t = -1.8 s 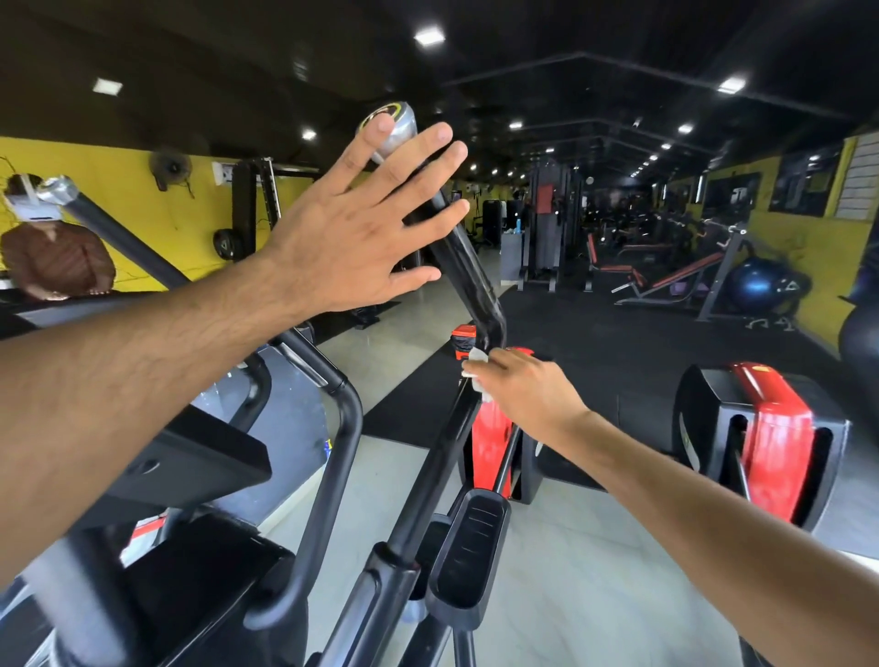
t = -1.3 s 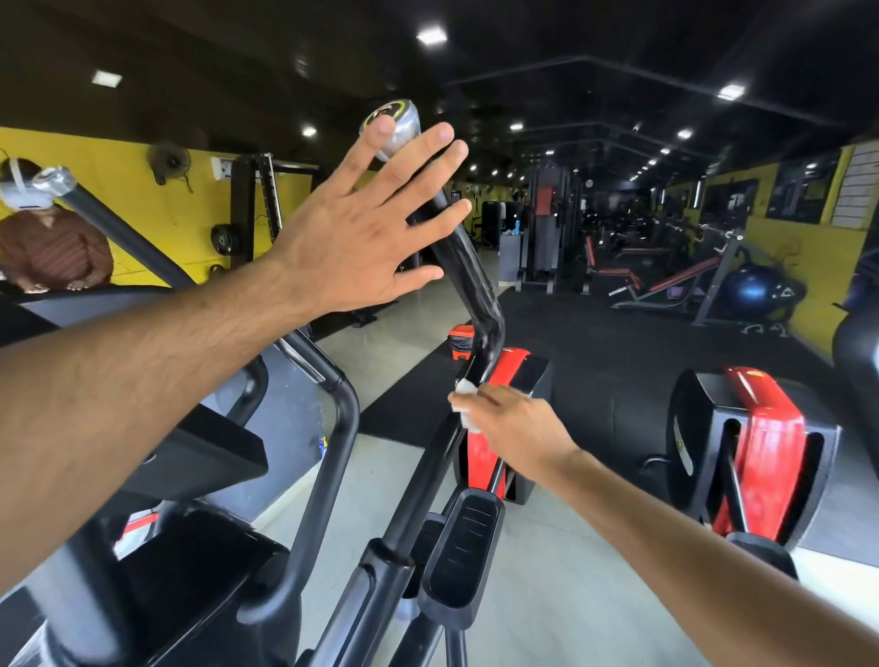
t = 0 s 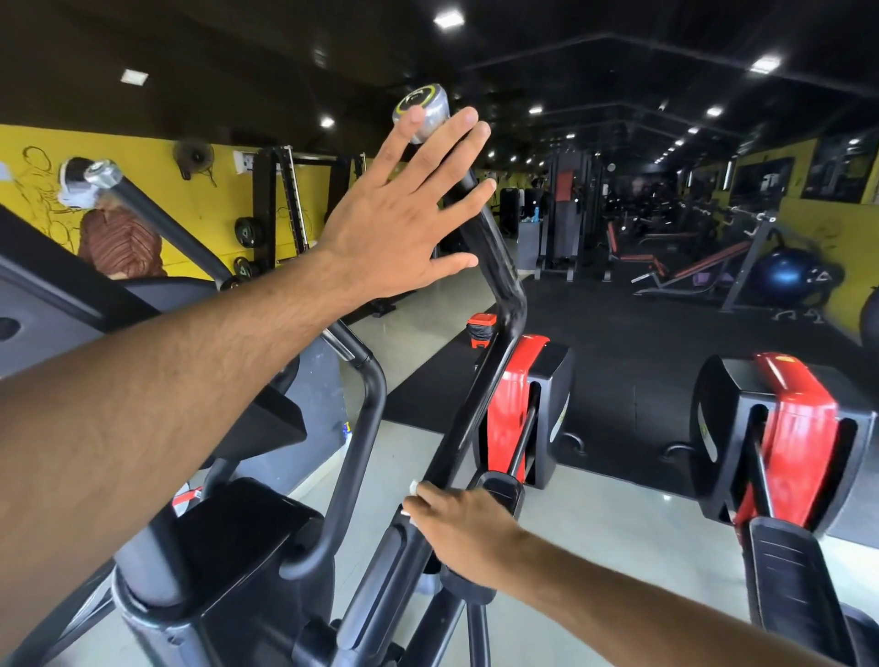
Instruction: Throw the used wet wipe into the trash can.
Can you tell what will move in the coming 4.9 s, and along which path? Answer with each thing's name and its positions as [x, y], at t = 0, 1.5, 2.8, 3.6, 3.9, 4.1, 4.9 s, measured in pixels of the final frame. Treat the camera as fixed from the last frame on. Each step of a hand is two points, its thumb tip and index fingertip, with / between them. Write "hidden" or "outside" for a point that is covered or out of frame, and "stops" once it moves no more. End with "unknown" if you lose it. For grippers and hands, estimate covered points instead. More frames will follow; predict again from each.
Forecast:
white wet wipe: [413, 492] [458, 448] [471, 423] [498, 333] [501, 349] [453, 445] [525, 316]
left hand: [476, 255]/[494, 165] [381, 455]/[358, 408] [373, 494]/[349, 446] stops
right hand: [437, 536]/[428, 518] [466, 452]/[461, 441] [484, 430]/[468, 429] [535, 334]/[506, 327] [515, 366]/[492, 354] [462, 459]/[439, 453] [532, 312]/[529, 305]

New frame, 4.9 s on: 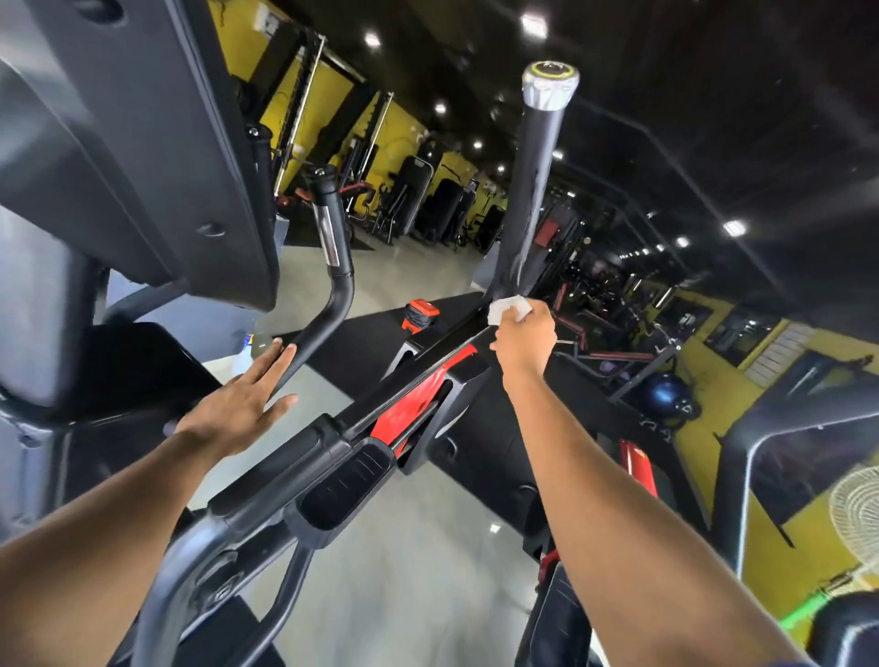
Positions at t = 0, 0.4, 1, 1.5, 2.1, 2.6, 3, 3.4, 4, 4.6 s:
white wet wipe: [508, 309] [522, 218] [499, 259] [513, 195] [457, 370] [513, 498] [513, 558] [526, 546] [554, 498] [557, 437]
left hand: [296, 395]/[293, 345] [299, 395]/[294, 342] [299, 398]/[293, 344] [303, 398]/[294, 344] [329, 375]/[309, 335] [447, 518]/[452, 484] [455, 559]/[454, 535] [476, 534]/[475, 519] [499, 470]/[498, 462] [515, 425]/[514, 422]
right hand: [517, 309]/[515, 303] [540, 211]/[543, 201] [539, 277]/[512, 250] [540, 217]/[517, 187] [463, 360]/[445, 344] [509, 507]/[508, 490] [518, 552]/[523, 541] [532, 545]/[532, 531] [556, 498]/[559, 491] [555, 433]/[557, 433]

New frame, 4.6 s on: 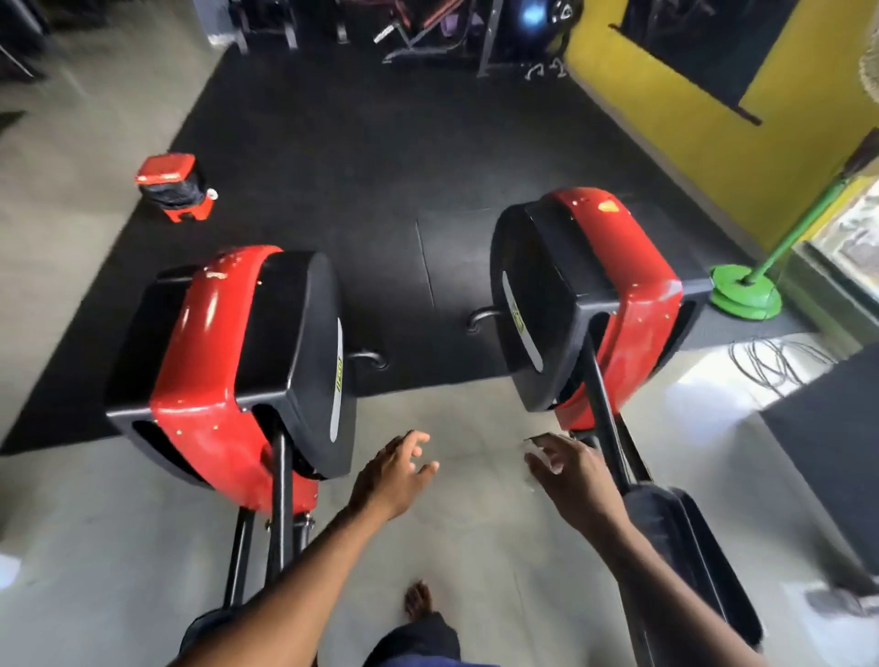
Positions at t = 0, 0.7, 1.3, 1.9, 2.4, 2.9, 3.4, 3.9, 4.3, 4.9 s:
white wet wipe: [533, 454] [438, 225] [354, 135] [263, 97] [176, 87] [131, 74] [113, 69] [106, 72] [107, 81] [122, 109]
left hand: [431, 459]/[424, 436] [382, 259]/[375, 256] [317, 175]/[311, 179] [230, 131]/[224, 136] [143, 120]/[139, 125] [93, 83]/[98, 101] [71, 87]/[72, 93] [65, 86]/[69, 92] [71, 91]/[76, 98] [83, 100]/[87, 106]
right hand: [524, 449]/[524, 438] [437, 222]/[441, 223] [350, 133]/[354, 134] [259, 95]/[262, 97] [169, 83]/[173, 85] [126, 70]/[131, 72] [110, 64]/[114, 68] [105, 70]/[108, 71] [105, 79]/[108, 82] [122, 108]/[128, 109]

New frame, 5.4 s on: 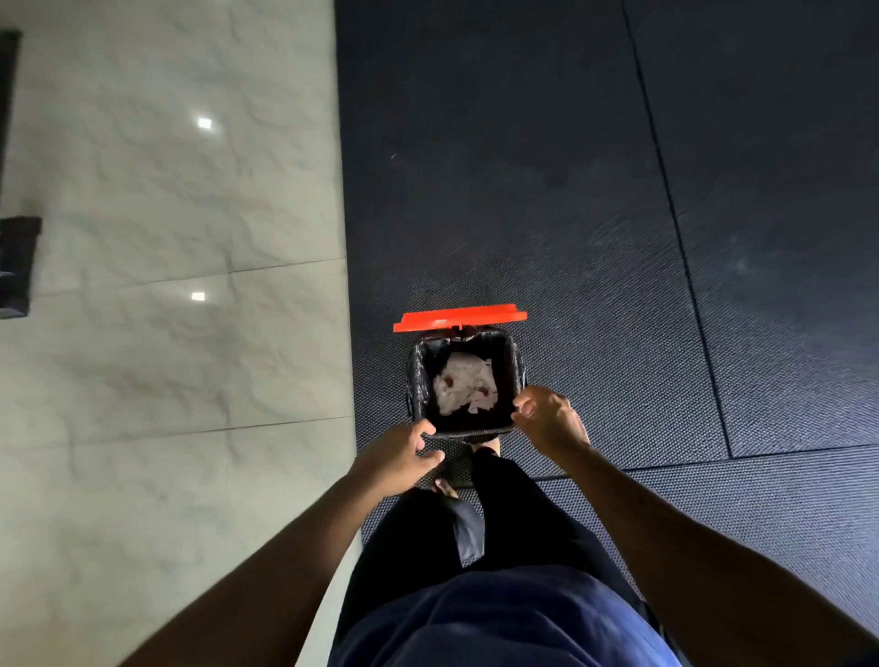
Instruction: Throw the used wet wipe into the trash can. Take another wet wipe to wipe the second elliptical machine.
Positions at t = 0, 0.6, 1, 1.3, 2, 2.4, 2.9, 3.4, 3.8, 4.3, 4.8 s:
left hand: [442, 452]/[434, 431] [475, 467]/[472, 435] [693, 653]/[699, 603] outside unknown
right hand: [513, 418]/[515, 407] [540, 498]/[553, 475] outside outside unknown

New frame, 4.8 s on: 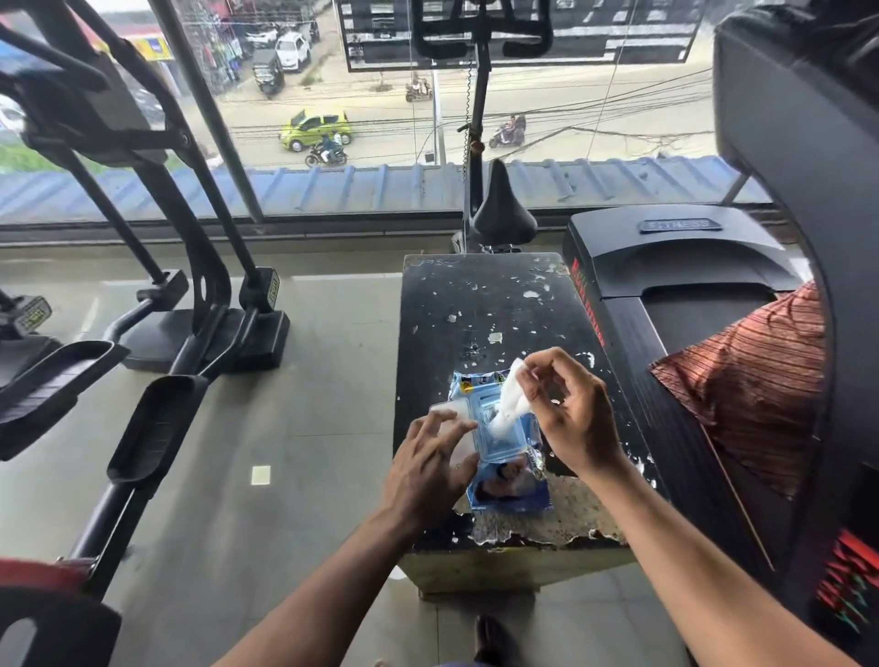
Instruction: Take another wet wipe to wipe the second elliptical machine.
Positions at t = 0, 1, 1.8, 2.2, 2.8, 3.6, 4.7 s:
white wet wipe: [512, 396] [353, 504] outside hidden hidden hidden hidden
left hand: [476, 456]/[474, 423] [236, 552]/[234, 503] outside unknown
right hand: [526, 367]/[526, 374] [266, 494]/[296, 484] unknown

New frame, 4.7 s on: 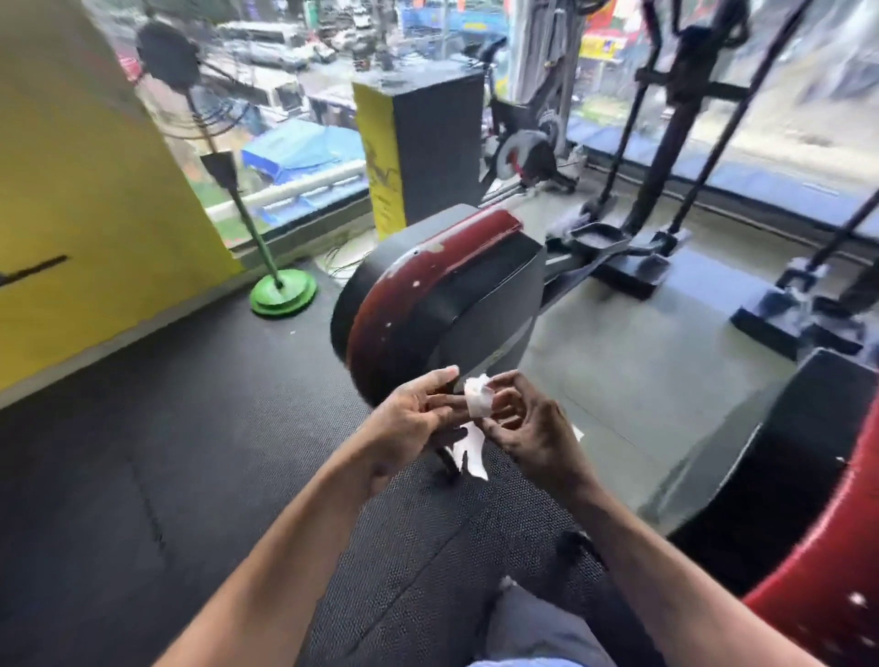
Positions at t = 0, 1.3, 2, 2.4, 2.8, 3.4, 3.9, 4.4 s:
white wet wipe: [475, 419] [687, 172] [770, 74] [788, 40] [793, 11] outside outside outside
left hand: [455, 414]/[463, 377] [687, 161]/[686, 158] [764, 69]/[772, 53] [780, 34]/[787, 27] [789, 11]/[790, 5] outside outside outside
right hand: [476, 422]/[484, 395] [712, 158]/[728, 120] [781, 69]/[781, 60] [798, 42]/[799, 39] [801, 14]/[805, 6] outside outside outside

